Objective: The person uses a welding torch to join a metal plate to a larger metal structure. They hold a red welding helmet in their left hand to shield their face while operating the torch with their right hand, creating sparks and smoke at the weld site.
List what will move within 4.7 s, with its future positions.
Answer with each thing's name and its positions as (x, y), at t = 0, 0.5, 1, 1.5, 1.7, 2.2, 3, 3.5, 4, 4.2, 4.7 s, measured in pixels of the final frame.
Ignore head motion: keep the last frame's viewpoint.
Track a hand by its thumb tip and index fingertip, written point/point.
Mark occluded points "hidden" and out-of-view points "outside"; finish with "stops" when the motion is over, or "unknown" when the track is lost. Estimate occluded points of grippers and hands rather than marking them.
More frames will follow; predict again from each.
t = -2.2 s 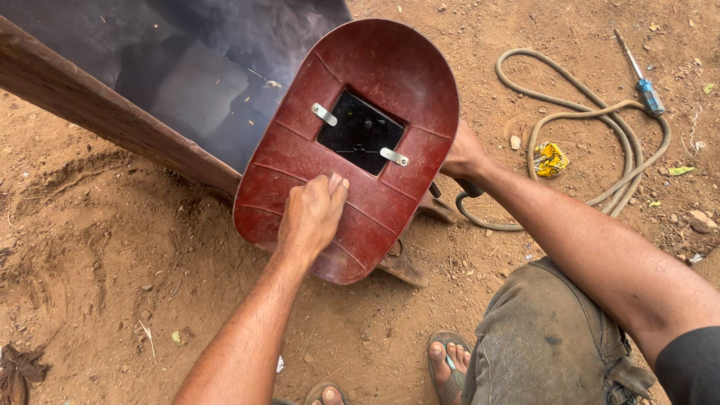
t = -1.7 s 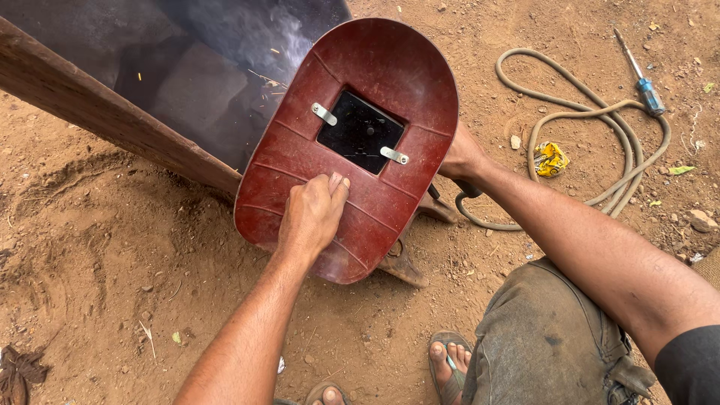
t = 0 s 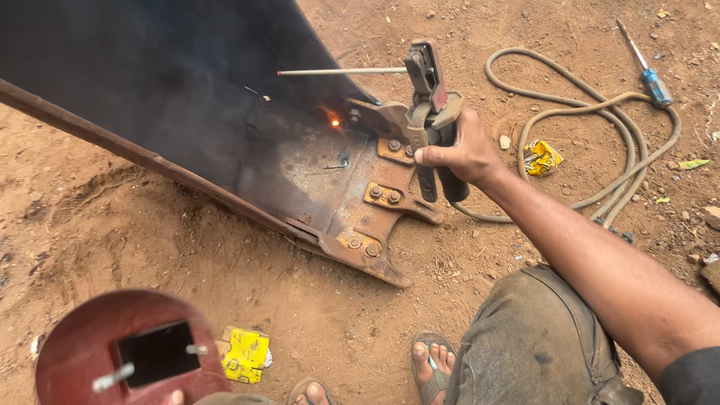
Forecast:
red welding shield: (129, 354) outside outside (48, 245) (62, 248) (84, 245) (93, 240) (59, 171) (224, 122) (233, 117) (279, 125)
welding torch (electrode holder with rod): (433, 118) (453, 117) (414, 148) (431, 138) (429, 137) (427, 138) (429, 137) (384, 179) (363, 177) (365, 176) (370, 179)
left hand: (170, 359)/(157, 381) (130, 363)/(146, 379) (31, 246)/(62, 258) (73, 232)/(97, 245) (67, 233)/(88, 245) (56, 230)/(81, 239) (61, 225)/(80, 229) (54, 207)/(87, 226) (250, 154)/(239, 178) (258, 154)/(249, 178) (285, 161)/(279, 184)
right hand: (419, 153)/(427, 108) (437, 156)/(444, 110) (406, 178)/(419, 147) (420, 173)/(436, 134) (417, 173)/(433, 133) (416, 173)/(428, 137) (421, 172)/(430, 132) (392, 209)/(398, 169) (368, 209)/(381, 173) (369, 209)/(382, 173) (369, 206)/(378, 167)

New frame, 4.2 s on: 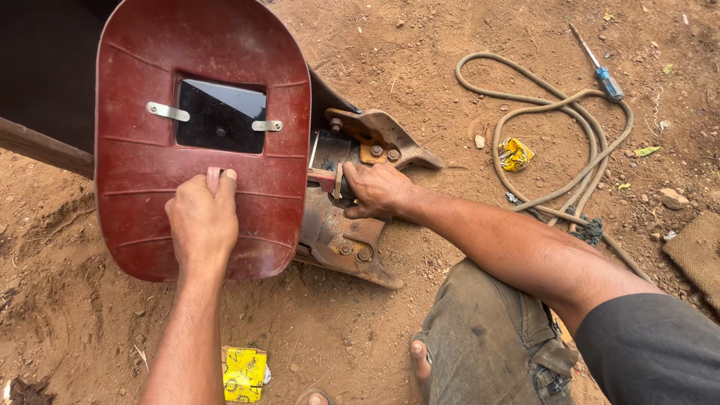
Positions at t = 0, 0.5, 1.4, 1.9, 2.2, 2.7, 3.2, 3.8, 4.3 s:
red welding shield: (202, 137) (249, 142) (306, 171) (304, 170) (347, 158) (324, 149) (313, 148) (242, 124) (249, 132)
welding torch (electrode holder with rod): (341, 186) (346, 188) hidden hidden hidden hidden hidden (357, 181) (355, 180)
left hand: (229, 172)/(223, 195) (257, 177)/(253, 199) (303, 192)/(283, 210) (298, 189)/(284, 202) (332, 182)/(335, 181) (318, 170)/(317, 190) (308, 162)/(307, 176) (263, 161)/(264, 187) (267, 167)/(259, 187)
right hand: (347, 217)/(358, 181) (347, 214)/(353, 176) (352, 214)/(350, 183) (362, 215)/(363, 191) (319, 218)/(320, 199) (379, 195)/(383, 183) (378, 193)/(372, 179) (362, 213)/(374, 180) (360, 210)/(371, 175)

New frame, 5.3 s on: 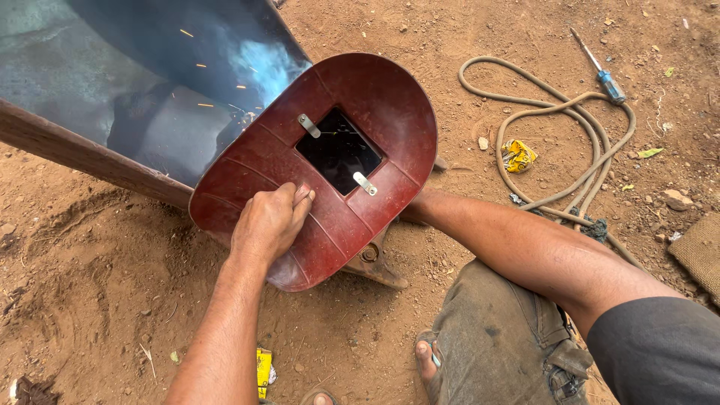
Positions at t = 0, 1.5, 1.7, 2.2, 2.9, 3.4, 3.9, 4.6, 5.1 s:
red welding shield: (315, 171) (313, 171) (313, 171) (314, 170) (313, 169) (313, 168) (266, 134) (243, 133) (302, 148)
left hand: (313, 191)/(291, 210) (311, 191)/(292, 211) (311, 190)/(292, 212) (312, 188)/(294, 210) (312, 188)/(294, 209) (311, 188)/(294, 209) (275, 163)/(270, 186) (259, 163)/(259, 193) (302, 176)/(292, 195)
right hand: (355, 218)/(352, 182) (361, 219)/(361, 184) (362, 219)/(361, 184) (362, 219)/(362, 184) (363, 218)/(364, 184) (361, 216)/(362, 183) (358, 217)/(363, 182) (365, 211)/(373, 174) (362, 204)/(360, 182)

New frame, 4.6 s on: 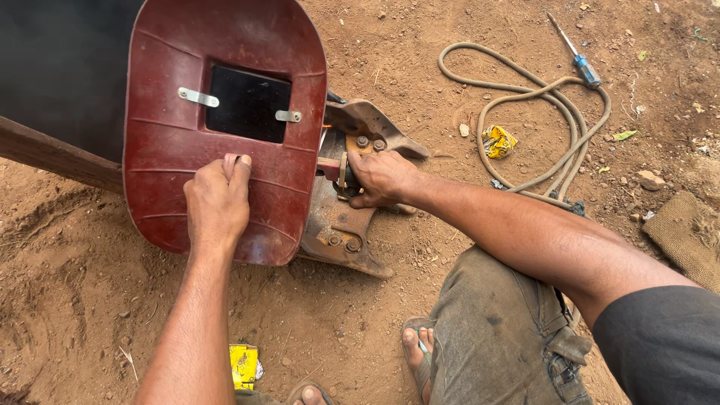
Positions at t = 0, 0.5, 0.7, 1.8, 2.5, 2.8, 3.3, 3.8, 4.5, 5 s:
red welding shield: (225, 126) (287, 141) (304, 152) (297, 146) (307, 162) (306, 163) (307, 165) (223, 120) (163, 140) (163, 139)
welding torch (electrode holder with rod): (344, 174) hidden hidden hidden hidden hidden hidden (336, 187) (356, 133) (354, 129)
left hand: (243, 157)/(244, 188) (288, 170)/(278, 190) (304, 175)/(287, 194) (298, 174)/(283, 195) (308, 181)/(288, 200) (307, 182)/(288, 202) (306, 183)/(289, 205) (240, 151)/(240, 184) (210, 153)/(211, 180) (211, 164)/(211, 185)
right hand: (354, 205)/(361, 167) (351, 198)/(348, 176) (351, 199)/(350, 179) (352, 198)/(346, 177) (353, 198)/(346, 179) (353, 199)/(347, 182) (353, 200)/(349, 185) (346, 216)/(353, 190) (344, 160)/(356, 131) (339, 157)/(353, 122)

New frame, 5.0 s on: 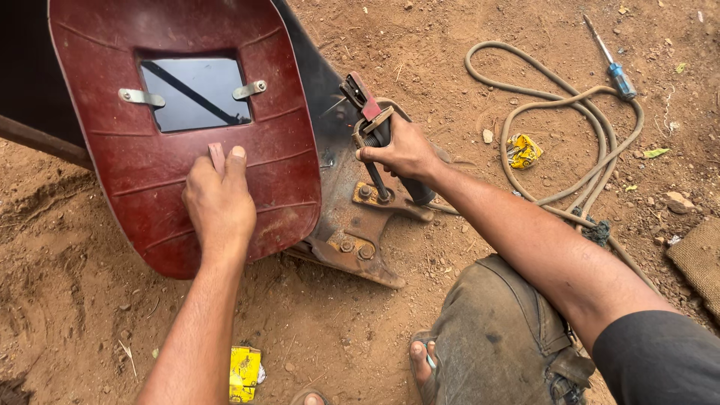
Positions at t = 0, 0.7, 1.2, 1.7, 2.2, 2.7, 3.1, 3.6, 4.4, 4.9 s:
red welding shield: (191, 126) (282, 136) (320, 159) (320, 160) (318, 159) (318, 160) (318, 160) (220, 110) (277, 127) (320, 158)
welding torch (electrode holder with rod): (377, 127) (405, 187) (424, 194) (425, 194) (425, 192) (425, 193) (425, 194) (336, 180) (366, 198) hidden
left hand: (236, 153)/(234, 175) (287, 174)/(280, 200) (322, 188)/(298, 209) (323, 188)/(296, 207) (321, 187)/(296, 208) (320, 187)/(295, 206) (320, 187)/(296, 209) (260, 146)/(254, 178) (285, 172)/(275, 198) (319, 190)/(296, 206)
right hand: (360, 155)/(376, 120) (353, 150)/(374, 134) (353, 158)/(369, 137) (354, 158)/(370, 137) (357, 160)/(371, 138) (358, 162)/(372, 140) (359, 162)/(373, 140) (338, 207)/(354, 170) (341, 197)/(349, 161) (344, 197)/(350, 164)

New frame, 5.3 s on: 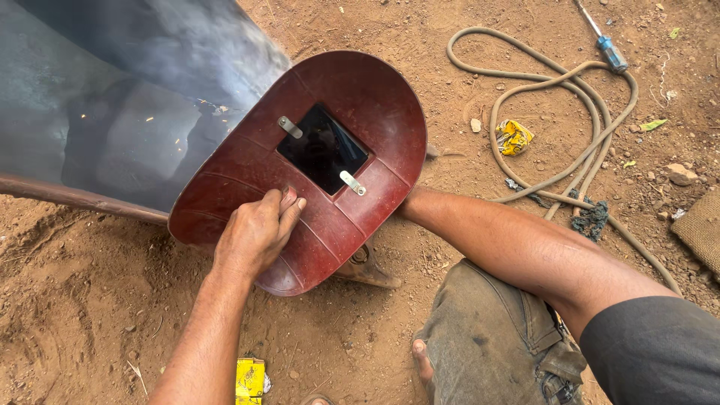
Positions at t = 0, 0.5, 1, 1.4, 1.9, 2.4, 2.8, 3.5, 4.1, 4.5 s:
red welding shield: (300, 172) (304, 176) (306, 177) (307, 177) (224, 133) (210, 137) (291, 160) (304, 173) (305, 175) (287, 157)
welding torch (electrode holder with rod): hidden hidden hidden hidden (329, 188) (331, 173) hidden hidden hidden hidden
left hand: (303, 202)/(280, 215) (306, 202)/(283, 214) (306, 201)/(285, 218) (307, 201)/(285, 217) (248, 168)/(244, 193) (237, 172)/(233, 195) (293, 191)/(275, 210) (304, 197)/(283, 210) (305, 198)/(284, 210) (286, 185)/(273, 201)
right hand: (331, 203)/(333, 170) (332, 204)/(335, 170) (333, 207)/(338, 171) (334, 205)/(339, 169) (331, 209)/(341, 174) (334, 203)/(349, 168) (337, 199)/(342, 181) (342, 202)/(347, 180) (343, 204)/(349, 176) (341, 203)/(347, 172)

